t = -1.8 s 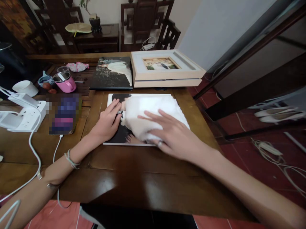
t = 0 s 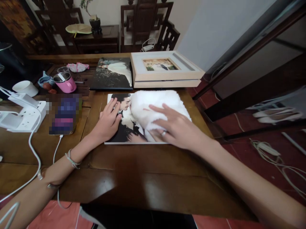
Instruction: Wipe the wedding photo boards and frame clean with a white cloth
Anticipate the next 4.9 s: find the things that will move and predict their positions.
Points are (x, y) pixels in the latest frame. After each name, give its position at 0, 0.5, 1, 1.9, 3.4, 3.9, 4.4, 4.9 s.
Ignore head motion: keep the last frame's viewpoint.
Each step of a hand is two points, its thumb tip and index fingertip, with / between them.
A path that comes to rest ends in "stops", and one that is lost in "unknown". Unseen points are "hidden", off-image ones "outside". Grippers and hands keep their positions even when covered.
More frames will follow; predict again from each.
white fluffy cloth: (159, 111) (164, 123) (162, 98) (156, 97) (161, 124) (166, 106) (161, 119) (170, 120)
left hand: (120, 115)/(122, 103) (120, 109)/(121, 99) (111, 120)/(114, 106) (112, 120)/(116, 106) (119, 109)/(123, 100) (113, 115)/(117, 104) (116, 110)/(119, 99) (116, 110)/(120, 100)
right hand: (158, 127)/(149, 128) (161, 143)/(156, 149) (158, 115)/(151, 112) (154, 114)/(143, 113) (164, 143)/(157, 151) (161, 123)/(155, 123) (164, 139)/(156, 145) (168, 141)/(164, 150)

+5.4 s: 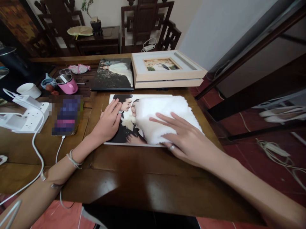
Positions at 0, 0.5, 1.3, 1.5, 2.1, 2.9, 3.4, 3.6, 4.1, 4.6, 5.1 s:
white fluffy cloth: (167, 120) (167, 128) (168, 128) (166, 129) (167, 126) (165, 114) (160, 130) (159, 118) (159, 130) (157, 120) (162, 133)
right hand: (167, 138)/(160, 143) (164, 152)/(163, 160) (165, 150)/(167, 160) (166, 152)/(164, 162) (165, 149)/(163, 158) (160, 132)/(154, 134) (162, 153)/(155, 158) (157, 137)/(150, 139) (158, 154)/(154, 159) (152, 141)/(144, 141) (167, 156)/(165, 166)

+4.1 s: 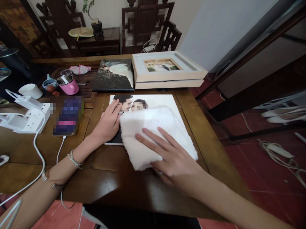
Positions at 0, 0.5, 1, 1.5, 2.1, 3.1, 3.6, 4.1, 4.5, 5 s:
white fluffy cloth: (156, 136) (153, 125) (159, 139) (160, 116) (156, 110) (164, 106) (173, 143) (169, 110) (175, 134) (171, 121)
left hand: (120, 115)/(123, 104) (120, 119)/(125, 108) (121, 114)/(124, 104) (120, 123)/(123, 112) (119, 127)/(122, 116) (120, 126)/(121, 113) (118, 116)/(119, 104) (118, 127)/(119, 114) (116, 117)/(117, 105) (118, 122)/(119, 110)
right hand: (154, 161)/(150, 166) (148, 148)/(140, 147) (163, 164)/(161, 174) (154, 129)/(147, 129) (153, 121)/(151, 125) (166, 116)/(171, 122) (180, 168)/(179, 179) (171, 124)/(172, 130) (179, 161)/(179, 170) (172, 140)/(169, 142)

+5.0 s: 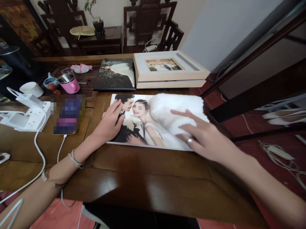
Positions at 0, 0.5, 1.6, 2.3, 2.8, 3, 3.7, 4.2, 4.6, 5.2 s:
white fluffy cloth: (178, 114) (181, 121) (180, 123) (175, 105) (177, 131) (174, 126) (174, 131) (178, 111) (177, 118) (174, 131)
left hand: (124, 116)/(125, 104) (124, 112)/(125, 101) (126, 113)/(128, 101) (124, 120)/(126, 107) (127, 110)/(129, 99) (127, 111)/(128, 101) (127, 111)/(128, 100) (127, 116)/(128, 105) (127, 114)/(128, 103) (129, 111)/(131, 100)
right hand: (179, 132)/(176, 135) (180, 143)/(180, 151) (179, 145)/(174, 152) (169, 119)/(162, 121) (180, 154)/(177, 166) (177, 147)/(171, 155) (174, 152)/(172, 162) (172, 129)/(168, 132) (173, 135)/(168, 141) (174, 154)/(171, 165)

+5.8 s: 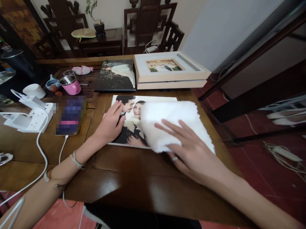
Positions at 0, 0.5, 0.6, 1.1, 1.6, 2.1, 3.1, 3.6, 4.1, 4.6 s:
white fluffy cloth: (175, 127) (176, 123) (177, 115) (177, 135) (175, 111) (173, 139) (177, 122) (177, 118) (175, 124) (175, 127)
right hand: (170, 144)/(165, 150) (176, 143)/(171, 150) (175, 136)/(171, 140) (176, 159)/(173, 172) (171, 131)/(167, 133) (175, 162)/(175, 177) (175, 143)/(173, 152) (170, 139)/(165, 142) (176, 144)/(170, 151) (172, 150)/(168, 158)

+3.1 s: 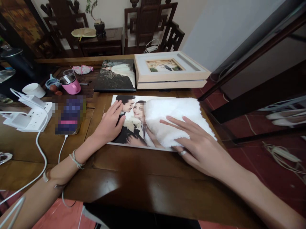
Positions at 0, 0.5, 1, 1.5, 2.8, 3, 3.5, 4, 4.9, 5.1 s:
white fluffy cloth: (178, 122) (178, 118) (176, 123) (176, 127) (168, 124) (169, 114) (164, 133) (168, 111) (170, 109) (169, 128)
right hand: (176, 142)/(174, 151) (171, 138)/(166, 142) (178, 143)/(172, 150) (173, 149)/(169, 157) (169, 144)/(164, 149) (166, 132)/(159, 134) (166, 155)/(162, 164) (162, 128)/(155, 130) (164, 124)/(158, 125) (167, 152)/(161, 158)

